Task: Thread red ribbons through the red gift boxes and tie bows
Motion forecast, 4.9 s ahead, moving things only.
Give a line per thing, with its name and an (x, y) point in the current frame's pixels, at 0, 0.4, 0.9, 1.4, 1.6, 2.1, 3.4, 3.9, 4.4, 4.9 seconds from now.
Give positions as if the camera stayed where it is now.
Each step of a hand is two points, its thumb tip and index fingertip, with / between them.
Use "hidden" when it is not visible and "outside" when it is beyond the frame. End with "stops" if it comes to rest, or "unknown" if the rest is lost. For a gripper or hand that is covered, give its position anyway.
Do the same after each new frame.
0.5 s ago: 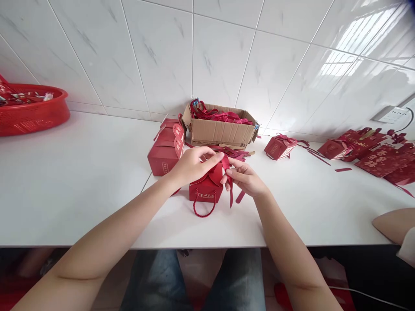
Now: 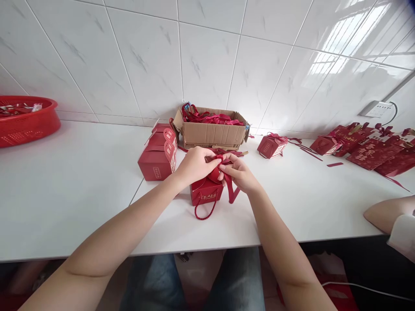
red satin ribbon: (222, 167) (214, 169) (213, 174) (210, 173) (211, 174) (209, 173) (208, 172) (209, 174) stops
left hand: (223, 159)/(218, 168) (213, 158)/(215, 156) (213, 157)/(212, 154) (197, 174)/(192, 175) (200, 177)/(193, 183) (206, 170)/(201, 177) (199, 166)/(189, 176) (197, 176)/(187, 180) (215, 160)/(217, 167) (211, 164)/(207, 168)
right hand: (222, 166)/(220, 161) (216, 165)/(215, 166) (209, 171)/(212, 167) (209, 172)/(208, 173) (211, 173)/(209, 176) (208, 173)/(206, 174) (210, 172)/(208, 174) (211, 173)/(210, 176) (211, 176)/(209, 181) (209, 173)/(210, 180)

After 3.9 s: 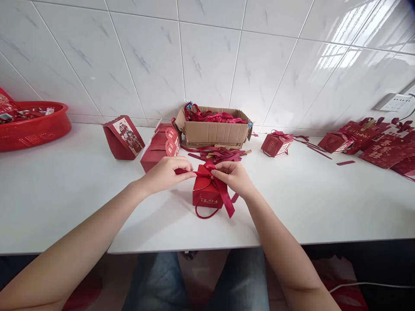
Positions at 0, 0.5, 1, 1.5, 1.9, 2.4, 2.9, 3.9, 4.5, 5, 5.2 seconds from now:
red gift box with rope handle: (209, 187) (209, 189) (209, 188) (207, 189) (205, 190) (203, 190) (202, 192) (197, 192) (203, 188) stops
red satin ribbon: (209, 172) (214, 173) (212, 172) (208, 172) (205, 171) (205, 173) (207, 174) (203, 178) (207, 174) stops
left hand: (197, 174)/(187, 179) (216, 158)/(217, 165) (211, 162)/(208, 166) (209, 171)/(206, 169) (208, 173)/(202, 171) (206, 172)/(204, 168) (205, 172)/(204, 167) (200, 176)/(199, 178) (203, 173)/(202, 174) (199, 173)/(197, 176) (199, 172)/(198, 175)
right hand: (211, 171)/(211, 174) (211, 174)/(210, 180) (209, 171)/(211, 179) (209, 170)/(213, 166) (207, 172)/(206, 171) (207, 175)/(206, 175) (206, 174)/(207, 180) (204, 182)/(198, 178) (214, 167)/(215, 166) (219, 176)/(219, 171) (226, 185)/(224, 179)

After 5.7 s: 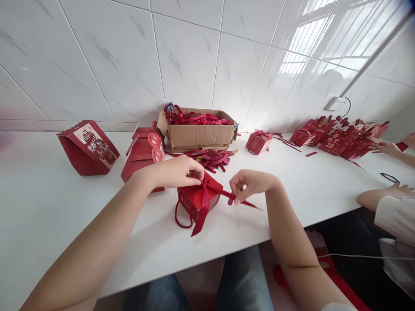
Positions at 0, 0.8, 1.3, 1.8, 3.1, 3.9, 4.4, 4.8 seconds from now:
red gift box with rope handle: (199, 198) (198, 202) (198, 196) (196, 198) (190, 198) (194, 199) (197, 204) (198, 201)
red satin ribbon: (206, 187) (201, 188) (196, 185) (197, 187) (196, 187) (199, 186) (198, 190) (196, 191)
left hand: (201, 183)/(198, 187) (193, 183)/(191, 188) (183, 187)/(180, 186) (189, 183)/(189, 183) (192, 185)/(194, 186) (194, 187)/(194, 187) (193, 187)/(195, 186) (191, 185)/(192, 186)
right hand: (236, 206)/(241, 201) (208, 182)/(201, 177) (217, 182)/(198, 185) (213, 184)/(199, 184) (202, 209)/(192, 213) (210, 183)/(206, 167) (209, 190)/(198, 188) (216, 190)/(198, 195)

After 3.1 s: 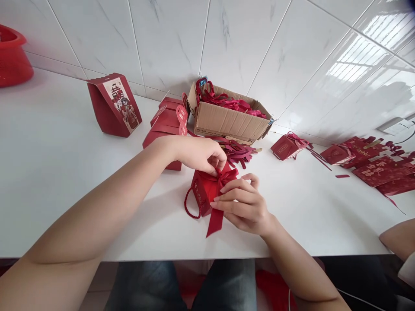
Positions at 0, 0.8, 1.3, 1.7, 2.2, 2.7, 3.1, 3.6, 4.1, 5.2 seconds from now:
red gift box with rope handle: (211, 188) (214, 190) (216, 197) (219, 194) (219, 194) (219, 195) (220, 196) (219, 200) stops
red satin ribbon: (220, 178) (223, 178) (221, 182) (218, 182) (219, 181) (218, 183) (221, 184) (219, 190) (222, 191) (217, 189)
left hand: (215, 174)/(217, 176) (218, 177)/(216, 176) (217, 177)/(217, 176) (215, 174)/(215, 175) (214, 175)/(215, 176) (212, 177)/(213, 177) (219, 182)/(217, 183) (224, 180)/(212, 188) (220, 188)/(220, 193) (212, 178)/(211, 181)
right hand: (223, 204)/(212, 206) (236, 177)/(235, 158) (233, 186)/(222, 180) (241, 188)/(221, 187) (243, 186)/(223, 184) (244, 188)/(223, 185) (236, 190)/(225, 180) (238, 192)/(222, 191) (234, 194)/(224, 190) (236, 194)/(222, 194)

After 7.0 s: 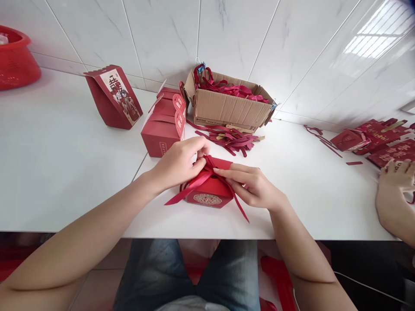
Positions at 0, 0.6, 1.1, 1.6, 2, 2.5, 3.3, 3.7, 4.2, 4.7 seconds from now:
red gift box with rope handle: (209, 185) (208, 185) (208, 184) (213, 178) (214, 177) (215, 182) (214, 184) (214, 185) (215, 185) (217, 183)
red satin ribbon: (210, 169) (210, 169) (210, 169) (214, 165) (213, 165) (215, 170) (221, 170) (223, 171) (223, 171) (219, 171)
left hand: (200, 158)/(205, 158) (201, 157)/(201, 162) (200, 155)/(201, 160) (207, 155)/(209, 150) (203, 152)/(205, 150) (204, 157)/(214, 151) (220, 169)/(216, 172) (220, 172)/(217, 174) (221, 173)/(217, 175) (205, 163)/(213, 160)
right hand: (231, 181)/(213, 173) (232, 181)/(212, 175) (232, 182)/(212, 175) (234, 170)/(233, 163) (232, 163)/(233, 162) (233, 161)/(231, 160) (235, 168)/(234, 160) (240, 168)/(235, 164) (241, 168)/(235, 165) (240, 165)/(235, 157)

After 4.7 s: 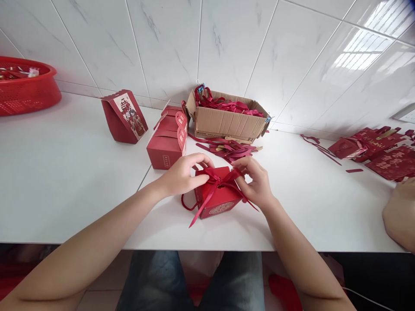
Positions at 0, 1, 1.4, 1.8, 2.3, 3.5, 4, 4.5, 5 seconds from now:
red gift box with rope handle: (217, 193) (216, 192) (216, 191) (218, 189) (216, 178) (223, 166) (222, 165) (227, 165) (225, 167)
red satin ribbon: (219, 181) (215, 179) (215, 182) (219, 178) (216, 164) (222, 164) (221, 165) (230, 166) (223, 162)
left hand: (206, 174)/(213, 171) (201, 170)/(201, 172) (199, 169)/(196, 176) (207, 170)/(204, 165) (210, 167)/(208, 155) (207, 160)/(211, 147) (207, 162)/(211, 148) (236, 172)/(234, 159) (227, 147)/(217, 152)
right hand: (239, 175)/(233, 168) (237, 179)/(215, 181) (235, 184)/(215, 186) (239, 174)/(228, 163) (234, 184)/(224, 159) (222, 181)/(239, 145) (222, 180)/(239, 145) (221, 181)/(238, 147) (221, 178)/(237, 145)

